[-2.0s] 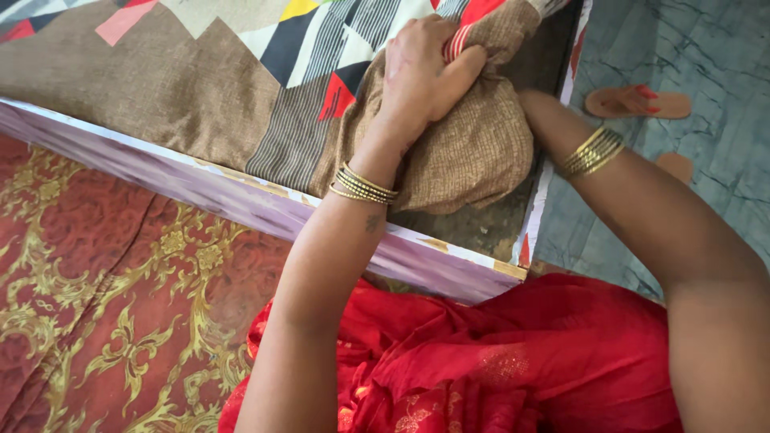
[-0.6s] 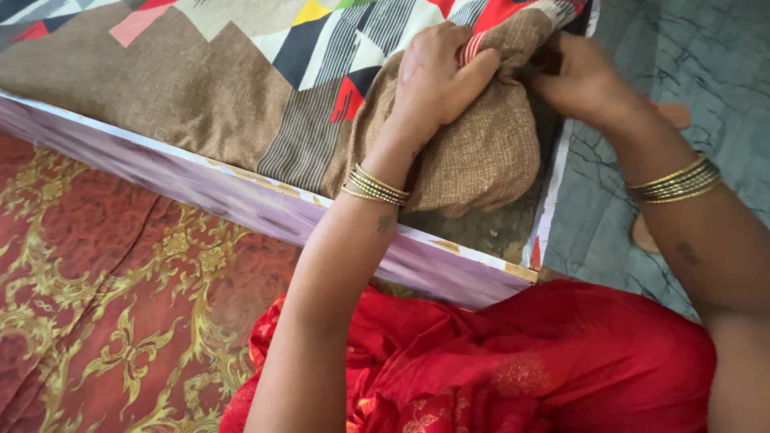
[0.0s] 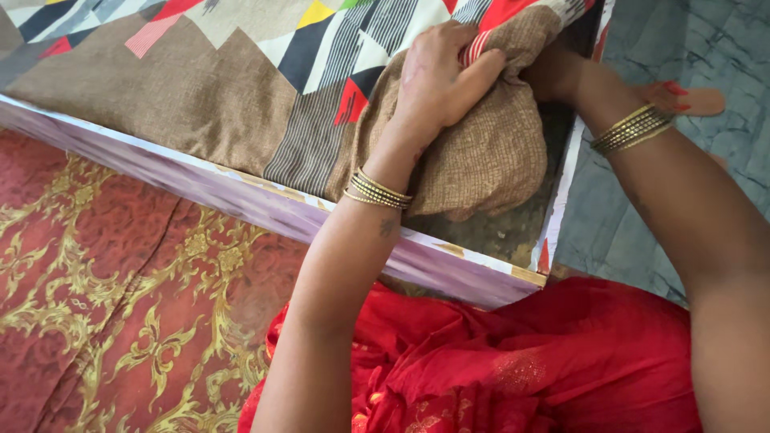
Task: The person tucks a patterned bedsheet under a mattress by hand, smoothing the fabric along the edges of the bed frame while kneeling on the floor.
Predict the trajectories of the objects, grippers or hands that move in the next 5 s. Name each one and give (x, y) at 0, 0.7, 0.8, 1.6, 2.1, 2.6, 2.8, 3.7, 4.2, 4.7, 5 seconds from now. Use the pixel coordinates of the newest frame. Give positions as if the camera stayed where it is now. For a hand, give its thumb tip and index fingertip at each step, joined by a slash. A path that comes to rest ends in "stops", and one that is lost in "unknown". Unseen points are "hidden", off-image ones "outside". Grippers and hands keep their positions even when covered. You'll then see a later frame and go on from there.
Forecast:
left hand: (498, 55)/(473, 53) (508, 82)/(478, 76) (518, 94)/(487, 83) (493, 75)/(480, 67) (452, 74)/(425, 65) (452, 79)/(426, 71) (451, 80)/(427, 74) (448, 80)/(427, 75) (449, 80)/(432, 70) (453, 76)/(432, 69) (453, 76)/(441, 73)
right hand: (502, 81)/(486, 50) (551, 57)/(546, 36) (534, 63)/(533, 48) (563, 69)/(538, 67) (494, 132)/(488, 113) (464, 205)/(447, 171) (502, 251)/(470, 194) (507, 226)/(464, 200) (511, 259)/(457, 210) (518, 255)/(496, 233) (508, 254)/(478, 234)

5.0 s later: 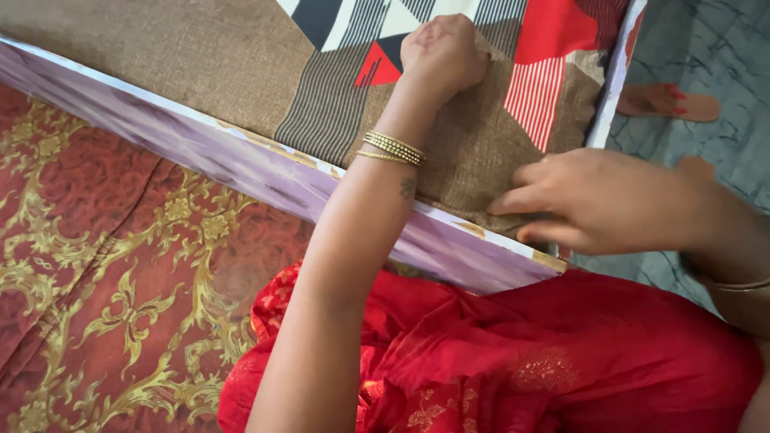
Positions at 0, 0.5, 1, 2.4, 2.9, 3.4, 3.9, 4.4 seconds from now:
patterned bedsheet: (351, 69) (352, 62) (352, 62) (357, 53) (357, 63) (356, 68) (354, 69) (350, 53)
left hand: (477, 49)/(464, 45) (476, 48)/(460, 42) (479, 49)/(460, 43) (563, 105)/(533, 81) (584, 48)/(544, 73) (581, 11)/(579, 32) (567, 19)/(572, 27) (561, 6)/(551, 32)
right hand: (526, 235)/(495, 212) (527, 224)/(501, 204) (536, 164)/(513, 147) (543, 129)/(539, 132) (588, 64)/(587, 78) (537, 142)/(529, 98) (537, 151)/(526, 124) (512, 96)/(497, 60)

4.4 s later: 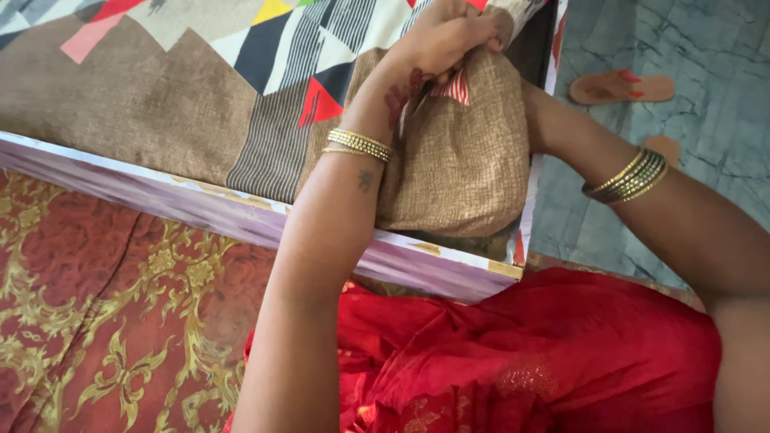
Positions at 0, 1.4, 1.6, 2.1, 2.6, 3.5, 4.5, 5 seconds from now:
right hand: (461, 117)/(441, 85) (485, 101)/(482, 70) (483, 86)/(482, 52) (492, 77)/(496, 55) (492, 81)/(494, 59) (486, 82)/(487, 56) (489, 89)/(476, 63) (490, 92)/(480, 67)

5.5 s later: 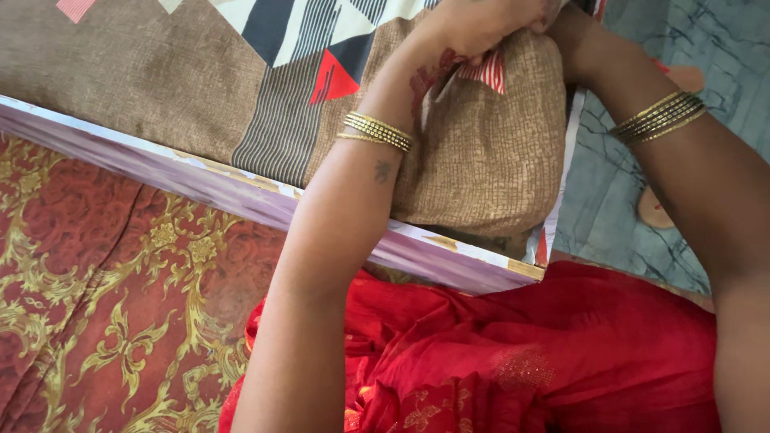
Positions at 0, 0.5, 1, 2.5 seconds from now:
left hand: (530, 27)/(540, 22) (528, 29)/(540, 20) (529, 27)/(540, 24) (473, 21)/(459, 41)
right hand: (514, 67)/(498, 46) (527, 78)/(512, 40) (494, 39)/(477, 54) (516, 102)/(506, 97)

